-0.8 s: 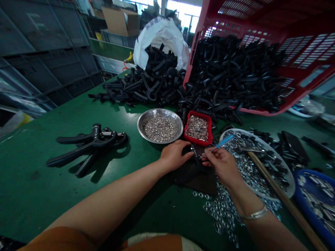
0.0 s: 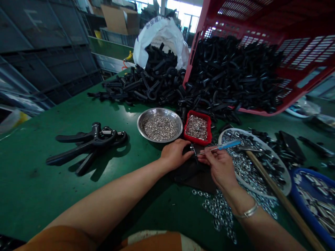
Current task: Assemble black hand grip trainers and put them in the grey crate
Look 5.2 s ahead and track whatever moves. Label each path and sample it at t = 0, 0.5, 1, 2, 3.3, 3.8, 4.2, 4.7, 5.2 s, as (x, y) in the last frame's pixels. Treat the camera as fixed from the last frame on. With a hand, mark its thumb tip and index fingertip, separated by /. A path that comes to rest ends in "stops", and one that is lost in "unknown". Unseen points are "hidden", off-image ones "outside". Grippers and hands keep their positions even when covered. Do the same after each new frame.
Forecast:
blue-handled awl: (226, 146) (209, 118) (204, 119) (193, 123) stops
left hand: (193, 152)/(191, 143) (186, 140)/(186, 135) (169, 130)/(168, 128) (172, 128)/(172, 127) (194, 151)/(193, 149) (203, 152)/(201, 155) (206, 147)/(199, 154) (194, 149)/(194, 148) (191, 151)/(192, 150)
right hand: (203, 149)/(205, 149) (202, 129)/(205, 130) (172, 131)/(172, 127) (191, 132)/(192, 134) (213, 159)/(207, 156) (208, 152)/(204, 149) (206, 148)/(204, 148) (200, 160)/(198, 160) (200, 160)/(199, 161)

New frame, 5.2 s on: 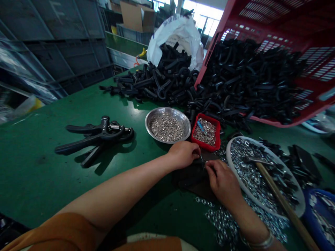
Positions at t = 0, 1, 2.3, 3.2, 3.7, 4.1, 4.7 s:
black hand grip trainer: (197, 174) (199, 174) (202, 175) (206, 172) (207, 172) (207, 173) (201, 171)
wooden-handled hammer: (279, 196) (279, 196) (279, 196) (283, 200) (261, 210) (264, 214) (321, 218)
left hand: (198, 156)/(200, 155) (206, 161)/(206, 160) (206, 165)/(206, 164) (210, 179)/(212, 171) (202, 183)/(209, 169) (200, 181)/(209, 168) (198, 180)/(204, 157)
right hand: (208, 166)/(205, 167) (210, 178)/(205, 169) (214, 185)/(208, 172) (296, 218)/(292, 219) outside/(282, 220) outside/(288, 228) outside/(334, 231)

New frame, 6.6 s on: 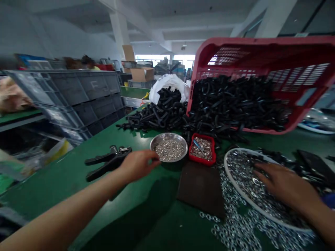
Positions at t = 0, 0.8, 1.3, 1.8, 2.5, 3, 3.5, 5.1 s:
black plastic grip handle: hidden (203, 135) (202, 146) (205, 149) (208, 181) (237, 202) (238, 201) (204, 190)
small steel spring: hidden hidden hidden hidden hidden outside (313, 233) (230, 180)
left hand: (157, 163)/(156, 161) (214, 189)/(215, 190) (210, 178)/(212, 177) (210, 181)/(213, 181) (214, 187)/(214, 185) (229, 200)/(231, 199) (232, 198)/(234, 194) (218, 178)/(216, 177)
right hand: (250, 166)/(246, 161) (212, 136)/(209, 127) (207, 144)/(204, 135) (206, 154)/(204, 150) (332, 194)/outside outside (317, 237)/(301, 221) (231, 184)/(231, 176)

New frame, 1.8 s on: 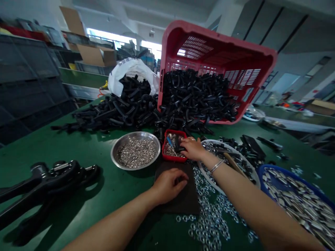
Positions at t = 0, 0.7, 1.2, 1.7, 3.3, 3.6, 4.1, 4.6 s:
black plastic grip handle: (178, 146) (184, 183) (209, 195) (210, 192) (180, 195) (166, 182) (171, 188) (180, 194)
small steel spring: hidden hidden (274, 181) (264, 209) (205, 181) (189, 167) (191, 172) (196, 169)
left hand: (185, 182)/(188, 180) (190, 188)/(189, 185) (203, 195)/(204, 193) (205, 191)/(206, 186) (193, 179)/(191, 178) (178, 168)/(178, 168) (183, 171)/(182, 174) (192, 180)/(191, 180)
right hand: (180, 151)/(178, 147) (265, 168)/(268, 171) (275, 178)/(271, 180) (268, 213)/(256, 200) (207, 186)/(205, 175) (188, 171)/(190, 163) (190, 175)/(192, 167) (198, 172)/(194, 163)

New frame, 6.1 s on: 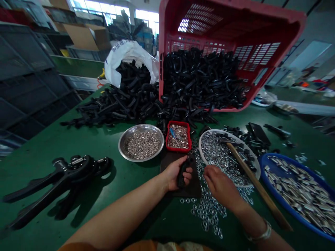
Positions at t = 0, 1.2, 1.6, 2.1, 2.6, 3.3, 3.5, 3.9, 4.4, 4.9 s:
black plastic grip handle: (183, 172) (181, 172) (179, 174) (177, 173) (172, 165) (172, 162) (175, 161) (178, 161) (179, 158) (180, 159)
small steel spring: hidden (187, 155) (185, 156) (184, 157) (180, 153) (173, 146) (173, 145) (175, 147) (175, 148) hidden
thin metal adjusting bolt: hidden hidden hidden (191, 159) (184, 160) (172, 162) (176, 161) hidden hidden hidden
left hand: (187, 155)/(190, 165) (191, 156)/(190, 161) (190, 158)/(189, 162) (186, 157)/(189, 163) (175, 154)/(179, 159) (165, 157)/(174, 165) (167, 158)/(177, 163) (176, 159)/(183, 161) (180, 151)/(180, 155) (182, 152)/(181, 158)
right hand: (206, 173)/(203, 174) (239, 162)/(234, 160) (239, 161)/(237, 162) (199, 162)/(194, 161) (180, 164)/(178, 146) (178, 174)/(177, 167) (182, 170)/(181, 166) (183, 167)/(183, 162) (185, 155)/(185, 161) (186, 159)/(186, 161)

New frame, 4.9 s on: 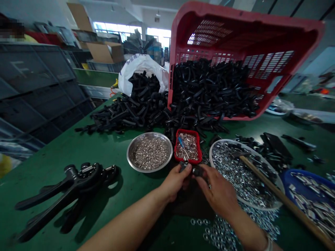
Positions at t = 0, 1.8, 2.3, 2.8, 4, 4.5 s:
wooden-handled hammer: (272, 188) (264, 177) (267, 177) (270, 176) (265, 187) (248, 171)
black plastic grip handle: (191, 172) (191, 180) (191, 180) (193, 181) (190, 179) (202, 179)
small steel spring: hidden (202, 182) (202, 182) (202, 182) (200, 179) (199, 175)
left hand: (193, 165)/(191, 171) (191, 152)/(190, 152) (197, 169)/(194, 168) (198, 173)/(194, 171) (197, 190)/(188, 169) (215, 197)/(196, 166)
right hand: (198, 173)/(196, 174) (267, 188)/(271, 191) unknown

